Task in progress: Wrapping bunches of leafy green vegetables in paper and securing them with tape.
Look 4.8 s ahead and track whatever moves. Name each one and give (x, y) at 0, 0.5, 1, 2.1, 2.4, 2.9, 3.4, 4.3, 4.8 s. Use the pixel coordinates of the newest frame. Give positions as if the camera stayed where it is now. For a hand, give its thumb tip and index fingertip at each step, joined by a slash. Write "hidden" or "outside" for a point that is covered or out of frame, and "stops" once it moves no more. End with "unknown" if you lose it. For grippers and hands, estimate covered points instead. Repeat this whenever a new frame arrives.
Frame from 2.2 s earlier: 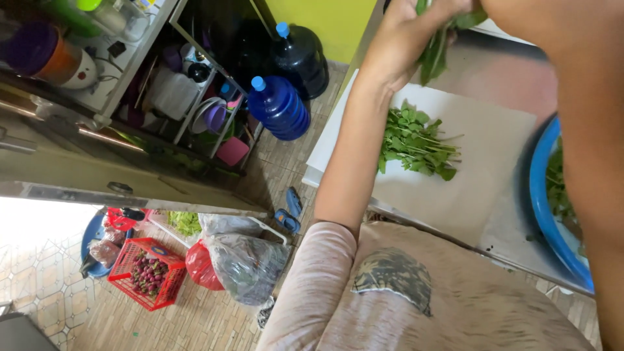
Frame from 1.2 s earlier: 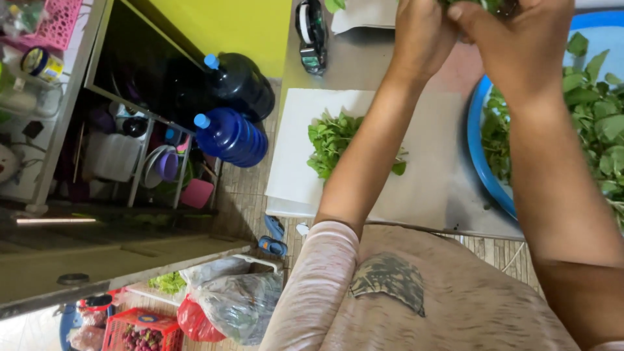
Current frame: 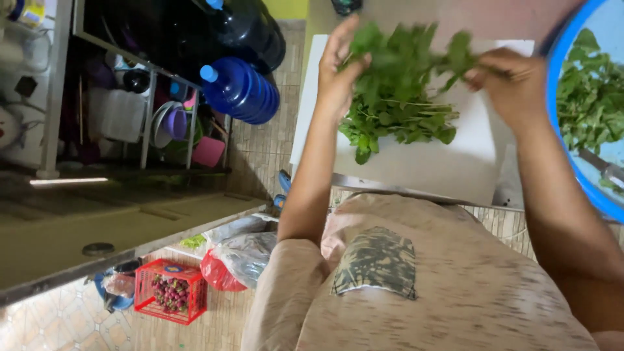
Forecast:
bunch of leafy greens: (405, 59) (403, 85) (405, 96) (379, 104) (381, 117) (378, 124) (386, 109) (376, 107) (379, 107)
white wrapping paper sheet: (414, 137) (414, 137) (414, 137) (404, 138) (405, 142) (405, 128) (404, 124) (403, 118) (407, 112)
left hand: (367, 59)/(360, 22) (362, 83)/(370, 70) (386, 122)/(395, 64) (391, 180)/(391, 183) (384, 180)/(391, 181) (423, 189)/(428, 189) (390, 193)/(401, 188) (385, 156)/(393, 154) (383, 148)/(385, 153)
right hand: (466, 70)/(468, 63) (450, 87)/(449, 74) (402, 130)/(409, 85) (417, 131)/(407, 103) (419, 148)/(413, 117) (413, 161)/(409, 132) (414, 151)/(420, 120) (394, 157)/(403, 124) (394, 176)/(403, 126)

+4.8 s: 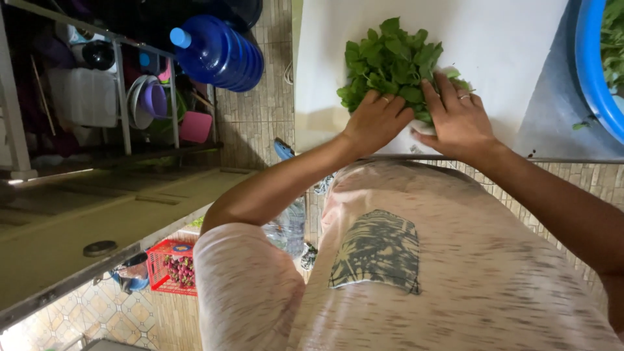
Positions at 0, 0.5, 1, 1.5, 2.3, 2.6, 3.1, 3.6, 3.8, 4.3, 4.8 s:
bunch of leafy greens: (395, 60) (395, 61) (387, 61) (384, 70) (413, 80) (421, 69) (413, 68) (407, 58) (411, 55) (413, 50) (390, 52)
white wrapping paper sheet: (424, 63) (426, 53) (420, 47) (414, 45) (403, 51) (402, 46) (399, 49) (398, 55) (398, 57) (402, 53) (397, 56)
left hand: (402, 110)/(405, 115) (332, 109)/(335, 108) (323, 111)/(319, 113) (342, 97)/(336, 90) (393, 118)/(412, 53) (392, 102)/(406, 54) (397, 94)/(402, 49) (387, 90)/(391, 87) (391, 84)/(386, 81) (392, 73)/(385, 74) (404, 96)/(414, 71)
right hand: (415, 140)/(423, 81) (429, 127)/(416, 88) (426, 123)/(409, 95) (433, 123)/(409, 99) (433, 105)/(443, 99) (431, 98)/(446, 95) (435, 81)/(445, 80) (455, 76)/(451, 53) (512, 50)/(519, 52) (490, 54)/(496, 38) (406, 95)/(414, 58)

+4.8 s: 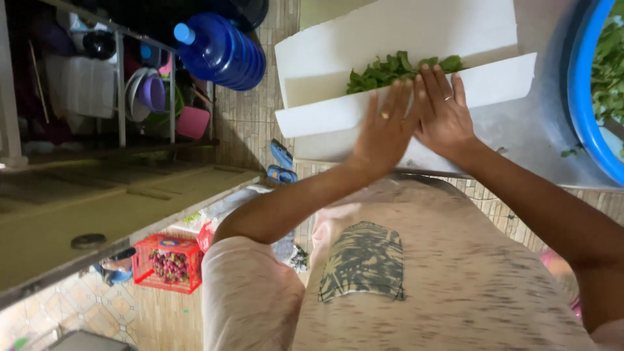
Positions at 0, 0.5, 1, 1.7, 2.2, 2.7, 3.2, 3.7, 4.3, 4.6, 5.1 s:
bunch of leafy greens: (395, 69) (394, 67) (385, 67) (392, 42) hidden hidden hidden hidden hidden hidden hidden
white wrapping paper sheet: (402, 73) (406, 82) (402, 69) (403, 48) (399, 46) (422, 57) (429, 54) (418, 50) (407, 59) (410, 55) (404, 58)
left hand: (406, 113)/(417, 89) (388, 109)/(393, 83) (407, 103)/(389, 78) (397, 48)/(384, 58) (337, 43)/(325, 73) (426, 71)/(411, 39) (440, 82)/(412, 44) (424, 85)/(407, 55) (342, 114)/(336, 98) (306, 127)/(306, 118) (304, 90)/(304, 92)
right hand: (408, 112)/(418, 77) (423, 116)/(420, 82) (425, 100)/(415, 72) (419, 56)/(416, 52) (426, 45)/(423, 49) (435, 58)/(436, 61) (478, 41)/(471, 34) (400, 114)/(394, 52) (429, 94)/(430, 36) stops

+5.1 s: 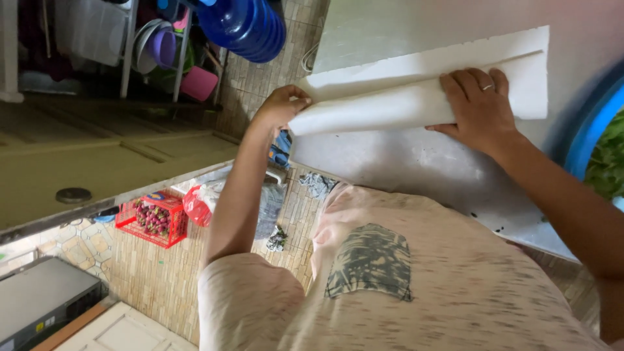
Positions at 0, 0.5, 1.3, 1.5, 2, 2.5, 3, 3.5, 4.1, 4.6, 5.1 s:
white wrapping paper sheet: (414, 93) (414, 94) (423, 93) (421, 86) (422, 67) (422, 61) (443, 46) (447, 85) (481, 78) (481, 69) (486, 58)
left hand: (309, 100)/(309, 101) (330, 90)/(339, 78) (412, 120)/(402, 84) (414, 113)/(402, 79) (418, 62)/(404, 55) (391, 88)/(404, 48) (408, 85)/(407, 57) (440, 118)/(441, 88) (401, 146)/(414, 144) (453, 134)/(449, 48) (441, 90)/(469, 31)
right hand: (431, 131)/(446, 77) (430, 131)/(443, 78) (434, 116)/(447, 78) (434, 106)/(445, 71) (436, 71)/(449, 43) (439, 53)/(458, 23) (447, 81)/(418, 96) (478, 53)/(462, 44) (552, 26)/(526, 16) (532, 28)/(514, 20) (507, 38)/(503, 32)

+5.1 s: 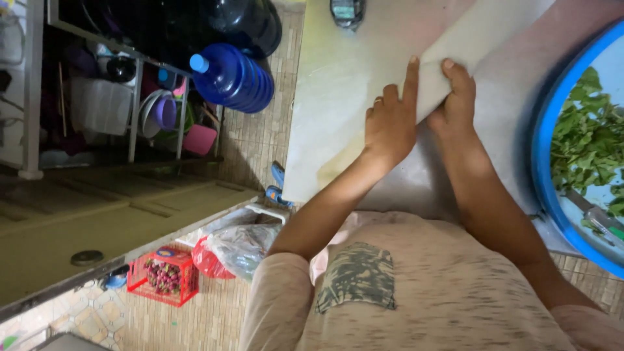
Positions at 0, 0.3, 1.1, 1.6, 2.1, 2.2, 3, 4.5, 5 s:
white wrapping paper sheet: (434, 83) (424, 90) (380, 117) (404, 105) (421, 85) (425, 80) (350, 68) (382, 77) (385, 79)
left hand: (405, 114)/(412, 65) (384, 127)/(399, 79) (425, 103)/(431, 89) (465, 148)/(468, 148) (438, 97)/(414, 58) (436, 102)/(408, 55) (353, 99)/(334, 73) (392, 69)/(394, 55) (399, 79)/(401, 56)
right hand: (445, 65)/(443, 61) (456, 54)/(456, 50) (497, 79)/(511, 60) (405, 112)/(394, 111) (425, 82)/(426, 75) (428, 79)/(430, 70) (384, 70)/(384, 52) (434, 104)/(432, 117) (437, 99)/(433, 114)

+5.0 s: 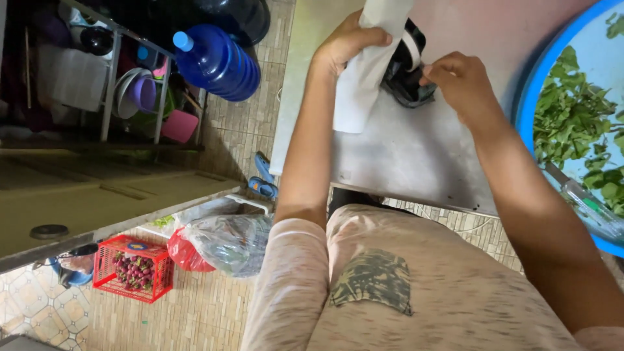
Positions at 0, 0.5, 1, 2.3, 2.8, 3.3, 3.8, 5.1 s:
white wrapping paper sheet: (375, 44) (375, 51) (374, 53) (419, 136) (485, 120) (442, 125) (432, 129) (434, 132)
strip of clear tape: (422, 70) (456, 108) (479, 126) (481, 138) (480, 137) (448, 153) (420, 168) (413, 152)
left hand: (390, 41)/(392, 21) (390, 49)/(392, 27) (390, 50)/(393, 28) (383, 159)/(385, 133) (449, 147)/(456, 109) (404, 139)/(411, 117) (397, 155)/(395, 134) (402, 163)/(402, 140)
right hand: (425, 64)/(421, 80) (476, 112)/(468, 124) (507, 142)/(499, 157) (495, 141)/(490, 161) (492, 144)/(485, 162) (470, 157)/(459, 167) (441, 181)/(432, 183) (415, 146)/(416, 152)

